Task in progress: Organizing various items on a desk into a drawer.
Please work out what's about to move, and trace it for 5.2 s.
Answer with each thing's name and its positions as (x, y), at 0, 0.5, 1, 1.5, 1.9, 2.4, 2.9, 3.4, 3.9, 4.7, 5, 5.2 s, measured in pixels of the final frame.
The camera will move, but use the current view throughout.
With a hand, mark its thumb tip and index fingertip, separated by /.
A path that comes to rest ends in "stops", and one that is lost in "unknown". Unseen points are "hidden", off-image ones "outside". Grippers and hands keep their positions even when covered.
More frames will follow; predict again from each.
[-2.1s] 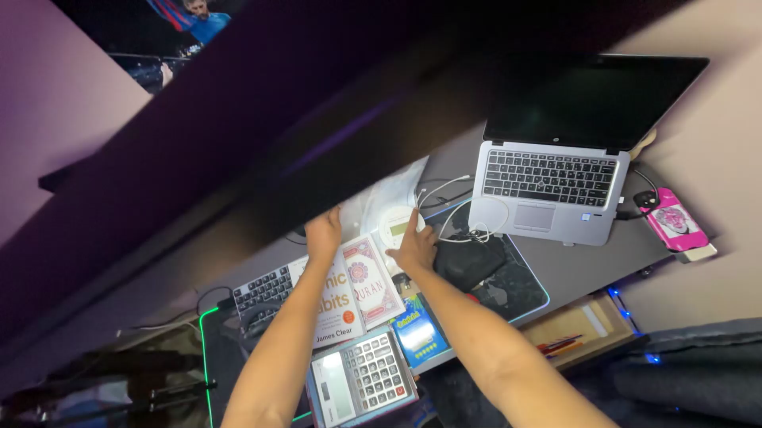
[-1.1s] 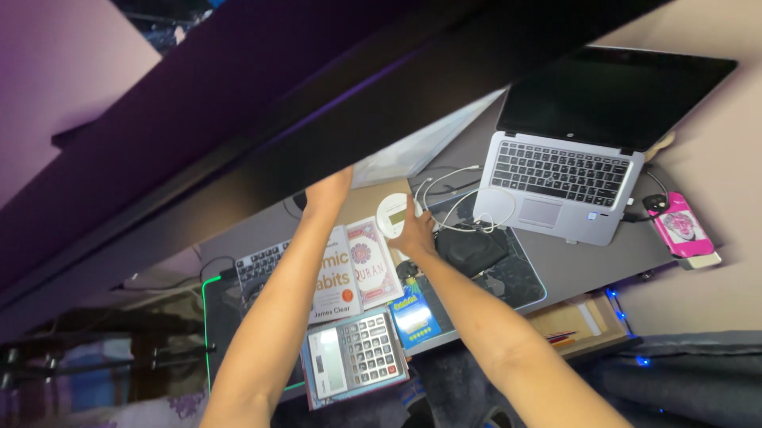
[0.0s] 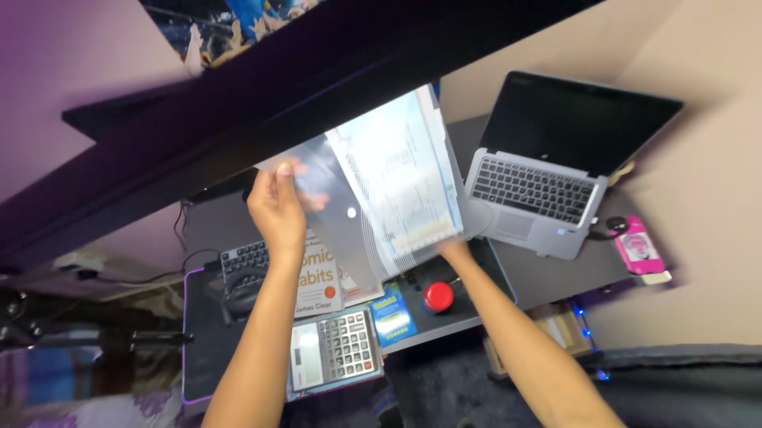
clear plastic document folder: (375, 190) (559, 306) outside outside outside (575, 410) (566, 416) (568, 412) (559, 403) (550, 395) (554, 392) (561, 388)
left hand: (284, 164)/(298, 163) (483, 238)/(486, 243) (581, 380)/(572, 378) outside (519, 427)/(516, 420) (541, 404)/(534, 398) (528, 413)/(521, 405) (529, 407)/(521, 394) (524, 401)/(515, 399) (523, 399)/(517, 399) (528, 397)/(516, 395) (556, 408)/(542, 392)
right hand: (431, 224)/(434, 214) (674, 311)/(597, 289) outside outside outside outside outside outside (608, 425)/(611, 407) (597, 407)/(600, 401) stops

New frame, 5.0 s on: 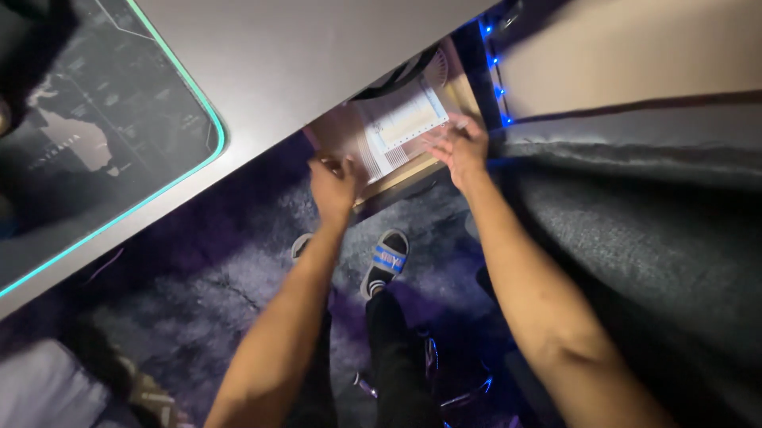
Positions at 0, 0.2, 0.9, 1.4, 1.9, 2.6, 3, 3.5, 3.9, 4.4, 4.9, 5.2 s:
clear plastic document folder: (387, 134) (389, 128) (394, 116) (394, 116) (391, 115) (388, 127) (390, 129) (395, 141) (389, 139) (384, 134) (391, 105) (391, 105)
small white handheld fan: (435, 69) (435, 69) (447, 78) (443, 73) (483, 98) (442, 94) (428, 87) (431, 91) (423, 87) (415, 64) stops
left hand: (349, 158)/(334, 161) (376, 165)/(352, 152) (371, 143)/(376, 134) (373, 140)/(375, 134) (371, 150)/(374, 144) (398, 163)/(391, 153) (392, 164)/(380, 137) (391, 162)/(383, 133) (395, 166)/(386, 140) (389, 168)/(382, 151) (226, 296)/(224, 227) outside
right hand: (447, 128)/(447, 117) (446, 130)/(448, 119) (441, 123)/(455, 116) (432, 112)/(452, 105) (478, 144)/(493, 143) (448, 138)/(462, 132) (429, 128)/(443, 121) (429, 125)/(444, 114) (426, 119)/(439, 107) (410, 130)/(428, 116) (235, 330)/(220, 267) outside

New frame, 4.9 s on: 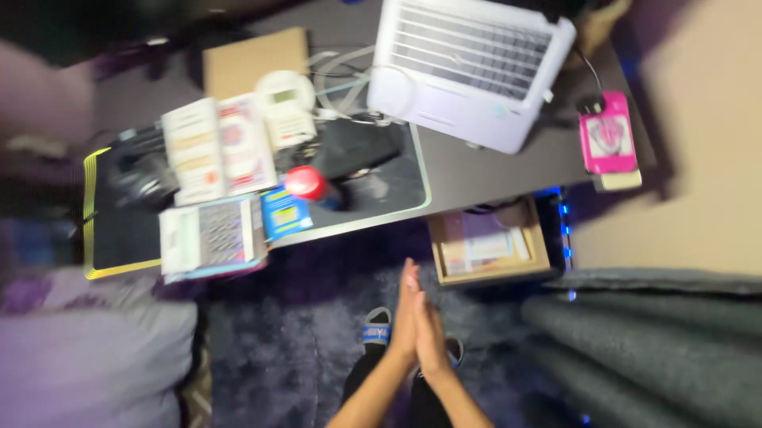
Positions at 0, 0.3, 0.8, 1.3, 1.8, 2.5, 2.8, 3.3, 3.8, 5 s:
calculator and notebooks stack: (212, 238) (212, 238) (212, 238) (212, 238) (212, 238) (212, 238) (212, 238) (200, 267) (208, 269) (287, 304)
Atomic Habits book: (194, 151) (194, 151) (194, 151) (181, 190) (208, 175) (205, 170) stops
black headphones: (143, 176) (143, 176) (143, 176) (143, 176) (143, 176) (120, 232) (137, 211) stops
left hand: (416, 287)/(410, 263) (294, 296)/(299, 270) (201, 281)/(205, 269) (150, 222)/(125, 215) (74, 258)/(35, 250) (59, 250)/(32, 242) (74, 248)/(58, 244) (110, 282)/(87, 287) (148, 310)/(161, 321) (175, 324)/(186, 287)
right hand: (428, 295)/(415, 275) (315, 328)/(303, 306) (221, 302)/(220, 281) (209, 221)/(224, 201) (173, 208)/(178, 191) (184, 201)/(186, 193) (190, 205)/(194, 194) (222, 237)/(235, 222) (203, 240)/(213, 219) (281, 286)/(279, 267)

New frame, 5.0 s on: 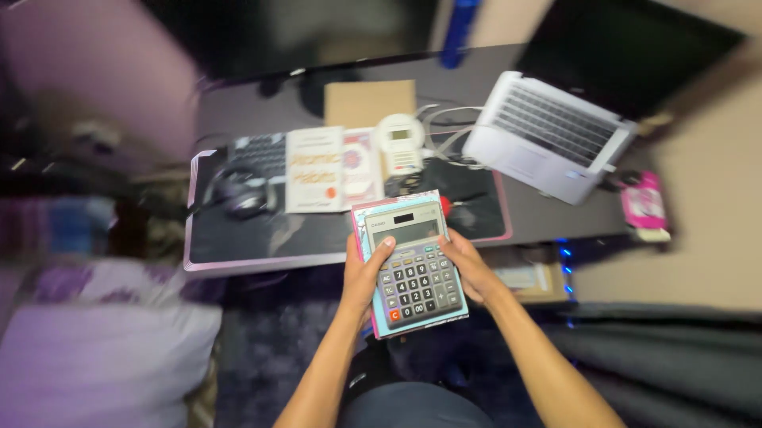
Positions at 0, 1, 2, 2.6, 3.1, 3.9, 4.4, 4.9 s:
calculator and notebooks stack: (411, 264) (547, 360) (521, 282) (498, 278) (497, 285) (502, 280) (503, 274) (501, 272)
left hand: (389, 241)/(377, 226) (526, 317)/(517, 328) (507, 257)/(493, 261) (476, 263)/(472, 270) (484, 265)/(472, 269) (498, 273)/(482, 274) (509, 275)/(497, 271) (503, 283)/(488, 272)
right hand: (439, 239)/(425, 232) (563, 357)/(553, 349) (541, 278)/(533, 282) (524, 265)/(521, 269) (515, 272)/(515, 277) (518, 272)/(517, 273) (508, 275)/(519, 271) (511, 275)/(521, 265)

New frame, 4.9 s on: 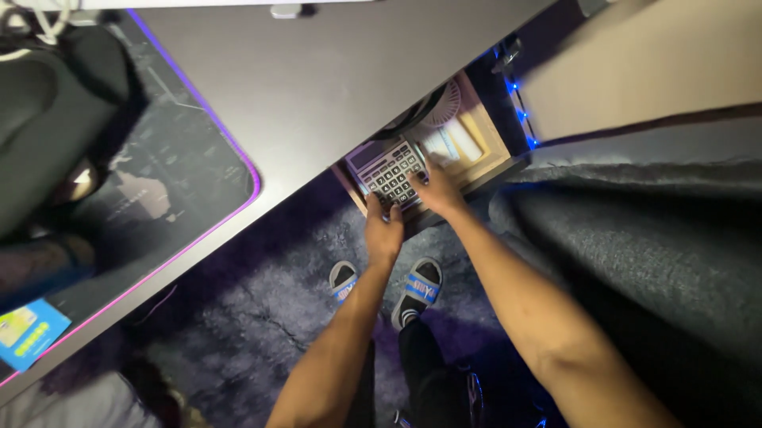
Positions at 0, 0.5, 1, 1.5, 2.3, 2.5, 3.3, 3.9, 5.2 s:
calculator and notebooks stack: (391, 175) (373, 178) stops
left hand: (395, 205)/(368, 190) (393, 291)/(409, 257) outside/(261, 422) outside outside outside outside outside unknown
right hand: (408, 173)/(419, 142) (421, 285)/(399, 252) outside outside unknown

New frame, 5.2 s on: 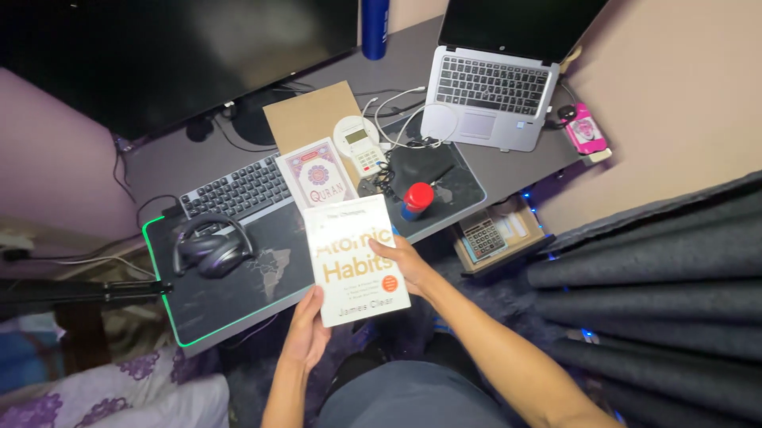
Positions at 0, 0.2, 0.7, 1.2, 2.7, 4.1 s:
Atomic Habits book: (356, 259) (359, 267) (357, 265) (380, 263) (353, 245) (408, 254)
pink and white Quran book: (318, 177) (318, 177) (318, 177) (330, 181) (297, 219) (391, 322)
left hand: (320, 286)/(336, 275) (333, 269)/(339, 266) (337, 266)/(340, 261) (317, 210)/(306, 214) (286, 246)/(292, 240) (375, 231)/(384, 225)
right hand: (370, 243)/(358, 239) (368, 254)/(361, 245) (373, 246)/(364, 246) (393, 253)/(385, 246) (370, 225)/(360, 221) (435, 224)/(420, 215)

